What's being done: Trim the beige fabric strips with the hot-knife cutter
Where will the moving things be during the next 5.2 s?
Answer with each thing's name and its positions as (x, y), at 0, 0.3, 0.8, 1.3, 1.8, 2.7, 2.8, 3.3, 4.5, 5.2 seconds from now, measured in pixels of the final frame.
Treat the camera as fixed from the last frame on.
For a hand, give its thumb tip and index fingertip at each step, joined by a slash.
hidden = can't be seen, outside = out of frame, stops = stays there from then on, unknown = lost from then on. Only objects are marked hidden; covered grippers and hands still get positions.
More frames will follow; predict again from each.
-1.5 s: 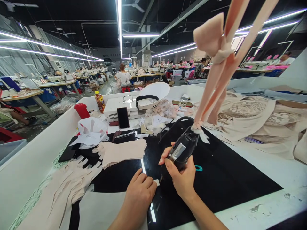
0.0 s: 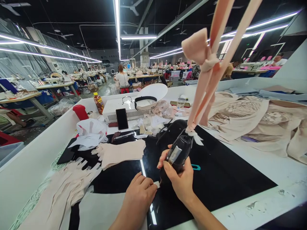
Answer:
black hot-knife cutter: (178, 153) (178, 151) (181, 155) (181, 156) (180, 153) (179, 153) (178, 153) (179, 160) (185, 163) (194, 177)
beige fabric piece: (106, 211) (107, 212) (107, 211) (107, 212) (107, 213) (108, 213) (107, 213) (108, 213) (108, 213) (118, 198)
left hand: (153, 185)/(157, 190) (153, 186)/(158, 191) (150, 195)/(153, 194) (149, 194)/(153, 195) (149, 195)/(155, 195) (150, 196)/(155, 195) (149, 195)/(154, 195) (149, 195)/(155, 195) (142, 206)/(145, 199) (139, 199)/(148, 193)
right hand: (163, 159)/(170, 152) (162, 157)/(169, 151) (164, 161)/(170, 155) (164, 162)/(171, 151) (163, 160)/(170, 149) (161, 159)/(169, 149) (162, 159)/(169, 149) (162, 165)/(168, 153) (167, 170)/(173, 157) (172, 181)/(181, 169)

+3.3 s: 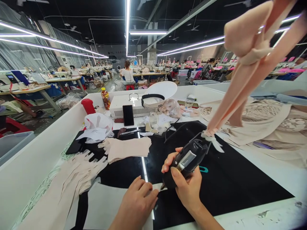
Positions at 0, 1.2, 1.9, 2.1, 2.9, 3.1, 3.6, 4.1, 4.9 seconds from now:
black hot-knife cutter: (189, 160) (196, 164) (206, 179) (207, 183) (212, 190) (212, 191) (214, 199) (208, 190) (214, 192)
beige fabric piece: (113, 204) (114, 204) (122, 192) (122, 192) (125, 195) (125, 196) (126, 197) (128, 197) (129, 198)
left hand: (154, 192)/(159, 192) (146, 201)/(150, 195) (143, 195)/(153, 190) (141, 197)/(152, 192) (149, 204)/(159, 203) (155, 210)/(162, 200) outside/(163, 206) outside/(164, 208) outside/(164, 209)
right hand: (171, 164)/(177, 153) (176, 169)/(183, 156) (182, 181)/(191, 169) (181, 183)/(190, 171) (185, 189)/(194, 177) (186, 191)/(193, 179) (183, 198)/(191, 183) (181, 189)/(191, 176) (182, 192)/(192, 179)

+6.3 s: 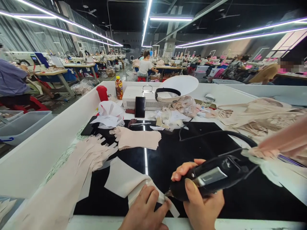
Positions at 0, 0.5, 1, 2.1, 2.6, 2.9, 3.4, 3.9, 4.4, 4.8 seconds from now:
black hot-knife cutter: (214, 175) (202, 172) (199, 172) (203, 181) (204, 183) (202, 171) (198, 167) (192, 163) (192, 160) (212, 171)
beige fabric piece: (134, 182) (131, 182) (131, 181) (130, 177) (130, 178) (130, 177) (130, 177) (129, 177) (130, 177) (129, 175)
left hand: (176, 223)/(168, 200) (166, 225)/(165, 199) (163, 219)/(164, 198) (151, 202)/(156, 190) (155, 213)/(157, 196) (155, 215)/(158, 196) (155, 216)/(158, 197) (156, 214)/(157, 196) (149, 207)/(154, 191) (128, 193)/(144, 186)
right hand: (185, 174)/(195, 164) (177, 171)/(189, 160) (175, 171)/(187, 161) (174, 180)/(188, 170) (177, 180)/(188, 169) (176, 173)/(188, 161) (172, 169)/(183, 158) (169, 165)/(180, 155) (170, 162)/(180, 152) (185, 173)/(195, 161)

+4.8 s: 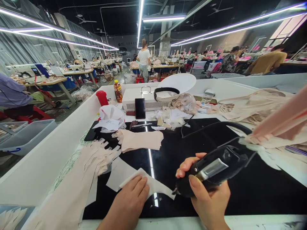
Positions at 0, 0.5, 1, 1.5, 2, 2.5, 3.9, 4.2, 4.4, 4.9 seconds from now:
black hot-knife cutter: (215, 167) (212, 172) (210, 172) (209, 171) (210, 171) (197, 160) (203, 164) (207, 167) (210, 175) (210, 189)
beige fabric piece: (134, 177) (134, 177) (133, 177) (131, 175) (131, 176) (130, 177) (137, 184) (136, 190) (141, 198) (137, 202)
left hand: (135, 196)/(149, 187) (149, 193)/(162, 190) (137, 193)/(152, 192) (145, 189)/(157, 187) (147, 191)/(157, 188) (145, 193)/(156, 188) (122, 190)/(141, 189) (128, 199)/(138, 191) (132, 203)/(139, 202) (140, 184)/(150, 175)
right hand: (189, 172)/(197, 159) (185, 173)/(197, 161) (187, 173)/(197, 161) (185, 171)/(196, 161) (185, 172)/(196, 161) (176, 164)/(186, 154) (179, 167)/(188, 157) (183, 171)/(192, 158) (185, 178)/(193, 164) (189, 197)/(190, 174)

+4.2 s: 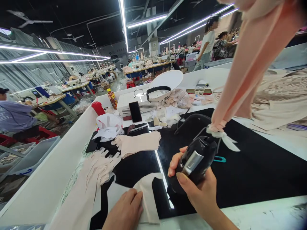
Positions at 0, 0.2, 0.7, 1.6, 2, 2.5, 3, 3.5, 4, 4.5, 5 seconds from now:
black hot-knife cutter: (196, 162) (199, 169) (199, 184) (194, 169) (195, 171) (198, 168) (185, 163) (178, 160) (176, 160) (188, 171) (187, 172)
beige fabric piece: (141, 195) (146, 202) (143, 206) (143, 198) (143, 195) (143, 196) (142, 195) (141, 196) (142, 196) (151, 211) (151, 202)
left hand: (134, 205)/(143, 195) (138, 209)/(144, 206) (144, 187)/(153, 177) (160, 210)/(167, 207) (163, 208)/(166, 199) (161, 209)/(165, 199) (162, 208)/(166, 198) (164, 207)/(166, 198) (163, 208)/(166, 197) (151, 204)/(157, 201) (160, 213)/(162, 198)
right hand: (175, 169)/(182, 155) (176, 176)/(183, 160) (179, 194)/(181, 172) (173, 177)/(179, 160) (175, 178)/(180, 161) (175, 176)/(181, 159) (166, 172)/(171, 156) (162, 168)/(167, 154) (159, 168)/(165, 154) (167, 179)/(172, 162) (167, 179)/(171, 162)

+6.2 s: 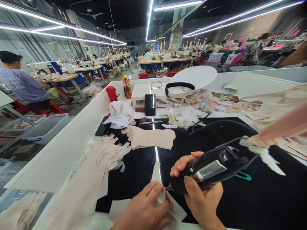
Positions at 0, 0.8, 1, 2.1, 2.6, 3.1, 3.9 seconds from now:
black hot-knife cutter: (211, 169) (209, 169) (205, 170) (209, 172) (210, 172) (202, 165) (198, 158)
beige fabric piece: (160, 199) (159, 201) (159, 202) (160, 206) stops
left hand: (173, 221)/(171, 200) (171, 216)/(171, 199) (169, 215)/(172, 201) (156, 194)/(162, 189) (157, 200)/(163, 192) stops
right hand: (184, 172)/(193, 157) (182, 173)/(192, 159) (181, 173)/(191, 160) (184, 174)/(192, 164) (185, 174)/(191, 168) (177, 168)/(188, 157) (172, 160)/(184, 154)

